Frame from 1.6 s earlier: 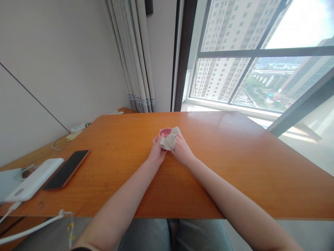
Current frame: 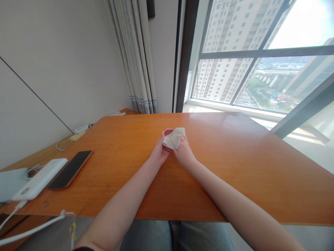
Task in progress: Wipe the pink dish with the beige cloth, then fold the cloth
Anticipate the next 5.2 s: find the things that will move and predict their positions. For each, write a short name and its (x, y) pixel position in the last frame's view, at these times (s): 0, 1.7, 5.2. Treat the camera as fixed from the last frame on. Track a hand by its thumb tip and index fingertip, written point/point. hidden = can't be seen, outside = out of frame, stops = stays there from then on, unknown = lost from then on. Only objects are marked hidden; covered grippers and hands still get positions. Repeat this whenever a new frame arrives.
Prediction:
pink dish: (169, 139) (167, 135) (176, 138)
beige cloth: (174, 139) (180, 134) (189, 130)
left hand: (165, 133)/(172, 131) (163, 133)/(163, 128) (166, 133)/(171, 134)
right hand: (172, 145)/(168, 139) (177, 136)/(176, 131) (186, 133)/(183, 127)

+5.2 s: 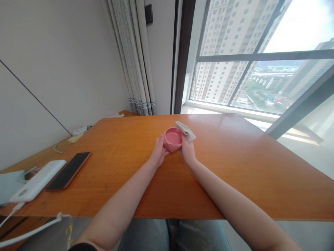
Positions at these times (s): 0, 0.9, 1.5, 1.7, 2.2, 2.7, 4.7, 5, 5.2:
pink dish: (173, 139) (177, 145) (171, 137) (174, 142) (176, 141) (174, 140) (177, 147) (175, 141) (176, 145)
beige cloth: (186, 131) (179, 131) (182, 140) (185, 135) (186, 134) (186, 135) (181, 135) (189, 137) (184, 135)
left hand: (163, 134)/(168, 135) (169, 136)/(171, 137) (170, 138)/(163, 133) (167, 137)/(170, 138) (168, 137)/(168, 137) (166, 135)/(170, 136) (169, 138)/(173, 139) (165, 135)/(169, 136) (170, 137)/(172, 138)
right hand: (183, 134)/(180, 129) (180, 134)/(178, 133) (179, 136)/(177, 134) (183, 136)/(181, 135) (180, 135)/(178, 134) (183, 134)/(181, 134) (181, 137)/(179, 137) (183, 135)/(181, 134) (181, 136)/(178, 136)

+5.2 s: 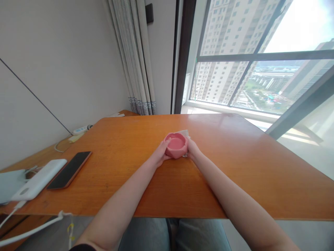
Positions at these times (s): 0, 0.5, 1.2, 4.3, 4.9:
pink dish: (176, 145) (174, 141) (175, 143) hidden (223, 136)
beige cloth: (184, 135) (188, 138) (186, 136) (176, 148) (174, 147)

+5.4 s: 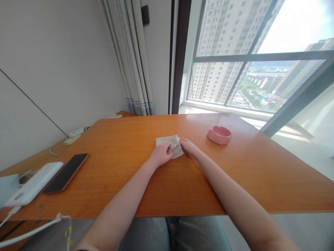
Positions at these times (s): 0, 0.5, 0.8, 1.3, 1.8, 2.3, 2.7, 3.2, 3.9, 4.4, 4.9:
beige cloth: (171, 146) (170, 142) (174, 142) (176, 143) (176, 145) (175, 145) (167, 144) (161, 148) (165, 150) (168, 151) (169, 150)
left hand: (174, 153)/(173, 151) (154, 137)/(153, 137) (153, 146)/(151, 144) (156, 146)/(154, 148) (153, 146)/(154, 147) (158, 147)/(152, 148) (147, 141)/(146, 141) (171, 148)/(173, 146) (176, 155)/(178, 153) (171, 148)/(174, 149) (165, 148)/(163, 140)
right hand: (177, 141)/(173, 144) (187, 138)/(186, 137) (196, 140)/(197, 136) (197, 144)/(203, 141) (200, 147)/(198, 147) (189, 141)/(190, 136) (177, 145)/(181, 137) (169, 150)/(168, 145) (176, 148)/(178, 145) (174, 148)/(171, 142) (174, 149)/(176, 138)

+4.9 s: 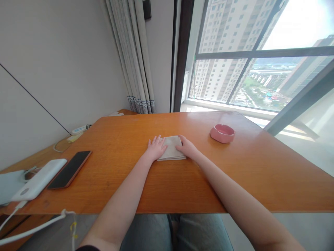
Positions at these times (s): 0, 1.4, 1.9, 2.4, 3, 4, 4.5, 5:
pink dish: (223, 133) (223, 133) (223, 133) (199, 135) (169, 137) (108, 138) stops
beige cloth: (172, 148) (238, 158) (238, 158) (238, 158) (238, 158) (238, 158) (238, 158) (219, 154)
left hand: (167, 146)/(165, 138) (167, 150)/(171, 149) (172, 149)/(171, 150) (171, 148)/(171, 150) (170, 147)/(172, 143) (117, 140)/(112, 138) (118, 142)/(113, 139) (137, 140)/(136, 132)
right hand: (176, 147)/(178, 136) (168, 147)/(162, 144) (200, 129)/(199, 122) unknown

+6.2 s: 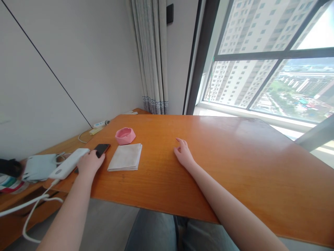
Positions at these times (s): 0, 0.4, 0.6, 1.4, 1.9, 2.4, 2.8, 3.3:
pink dish: (125, 136) (125, 136) (125, 136) (125, 136) (125, 135) (128, 133) (179, 137) (186, 144)
left hand: (105, 154)/(98, 153) (105, 152)/(92, 149) (110, 150)/(96, 142) (131, 140)/(127, 138) (130, 139)/(127, 139) (133, 136)/(130, 138) (184, 147)/(178, 146) (193, 154)/(187, 152)
right hand: (176, 148)/(175, 139) (176, 149)/(175, 139) (176, 149)/(174, 139) (175, 150)/(172, 146) (175, 150)/(171, 148) (175, 149)/(172, 145) (200, 132)/(193, 129) (195, 140)/(191, 136)

